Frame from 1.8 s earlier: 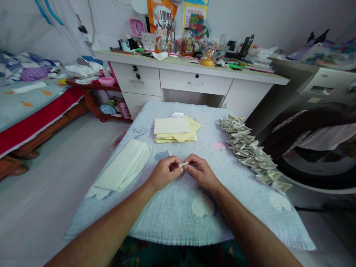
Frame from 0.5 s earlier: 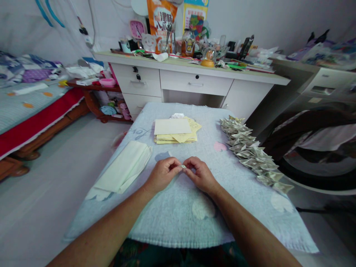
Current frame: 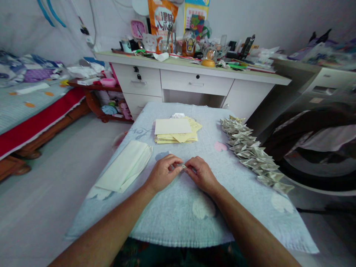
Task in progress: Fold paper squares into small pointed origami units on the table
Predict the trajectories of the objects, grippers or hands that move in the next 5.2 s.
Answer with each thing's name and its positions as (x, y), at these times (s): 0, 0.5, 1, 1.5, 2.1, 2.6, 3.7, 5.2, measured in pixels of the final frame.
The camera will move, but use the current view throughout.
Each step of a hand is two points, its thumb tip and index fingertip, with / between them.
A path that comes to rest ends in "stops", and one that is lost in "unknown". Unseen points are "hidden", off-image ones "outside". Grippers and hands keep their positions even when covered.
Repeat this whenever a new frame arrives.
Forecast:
small folded paper origami unit: (184, 167) (182, 168) (181, 170) (183, 164) (184, 159) (183, 162) (184, 166) (183, 162)
left hand: (182, 168)/(184, 165) (180, 168)/(184, 167) (179, 168)/(182, 169) (177, 162)/(178, 161) (177, 156)/(172, 157) (181, 162)/(177, 157) (182, 166)/(181, 167) (182, 165)/(181, 162)
right hand: (185, 169)/(185, 170) (185, 172)/(184, 167) (184, 167)/(182, 168) (192, 163)/(191, 165) (191, 162)/(192, 158) (188, 163)/(188, 166) (183, 169)/(184, 172) (186, 166)/(189, 165)

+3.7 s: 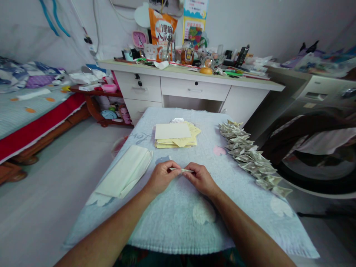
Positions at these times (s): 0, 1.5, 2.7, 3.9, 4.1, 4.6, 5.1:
small folded paper origami unit: (184, 171) (183, 166) (184, 171) (185, 177) stops
left hand: (182, 170)/(181, 172) (182, 170)/(181, 167) (184, 174)/(183, 167) (186, 183)/(184, 175) (186, 183)/(184, 177) (185, 181)/(184, 177) (183, 180)/(182, 175)
right hand: (183, 173)/(184, 176) (186, 171)/(189, 169) (185, 174)/(187, 171) (186, 184)/(187, 177) (186, 184)/(187, 177) (189, 184)/(188, 177) (189, 183)/(189, 176)

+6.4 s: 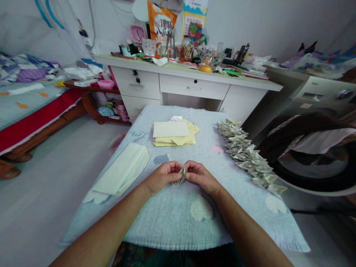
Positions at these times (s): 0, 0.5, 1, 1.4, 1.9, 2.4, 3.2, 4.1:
small folded paper origami unit: (182, 174) (183, 175) (185, 176) (184, 175) (183, 172) (178, 166) (187, 156) hidden
left hand: (184, 177)/(182, 173) (183, 175)/(183, 171) (184, 175)/(184, 171) (183, 173)/(183, 171) (182, 170)/(182, 168) (178, 166)/(175, 159) (177, 164)/(177, 154) (178, 169)/(182, 162)
right hand: (185, 176)/(186, 174) (186, 172)/(184, 174) (184, 174)/(185, 174) (183, 172)/(184, 176) (186, 170)/(187, 167) (182, 178)/(185, 171) (198, 162)/(195, 164) (226, 139)/(223, 140)

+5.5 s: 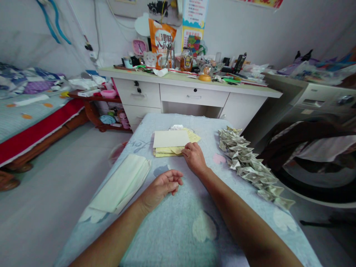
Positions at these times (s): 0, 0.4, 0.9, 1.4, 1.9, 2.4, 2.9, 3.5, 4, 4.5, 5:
yellow printed paper square: (186, 145) (183, 148) (182, 148) (181, 142) (189, 159) (188, 182) (188, 183) (190, 190) (190, 187) stops
left hand: (178, 184)/(182, 176) (178, 185)/(182, 177) (179, 185)/(183, 178) (179, 185)/(183, 176) (177, 181)/(170, 159) (180, 194)/(184, 192) (180, 193)/(183, 176) (184, 205)/(186, 202) (179, 197)/(184, 189) (178, 192)/(185, 180) (176, 194)/(181, 188)
right hand: (183, 153)/(182, 155) (185, 152)/(186, 152) (193, 149)/(189, 150) (192, 146)/(192, 147) (208, 168)/(205, 168) (201, 196)/(196, 185) (199, 187)/(193, 181) (198, 202)/(198, 198) (199, 193)/(198, 188) (200, 189)/(201, 171) (197, 192)/(197, 187)

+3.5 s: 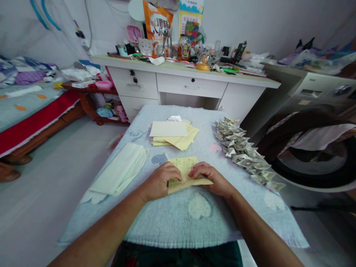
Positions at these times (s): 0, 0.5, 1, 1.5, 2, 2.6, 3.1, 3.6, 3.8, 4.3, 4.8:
left hand: (180, 187)/(182, 185) (176, 181)/(181, 174) (175, 177)/(182, 166) (173, 178)/(178, 174) (183, 184)/(188, 178) (185, 183)/(187, 178) (184, 187)/(189, 180) (187, 189)/(192, 176) stops
right hand: (194, 185)/(194, 181) (195, 177)/(194, 173) (196, 174)/(197, 158) (194, 177)/(193, 173) (194, 176)/(193, 173) (197, 173)/(193, 171) stops

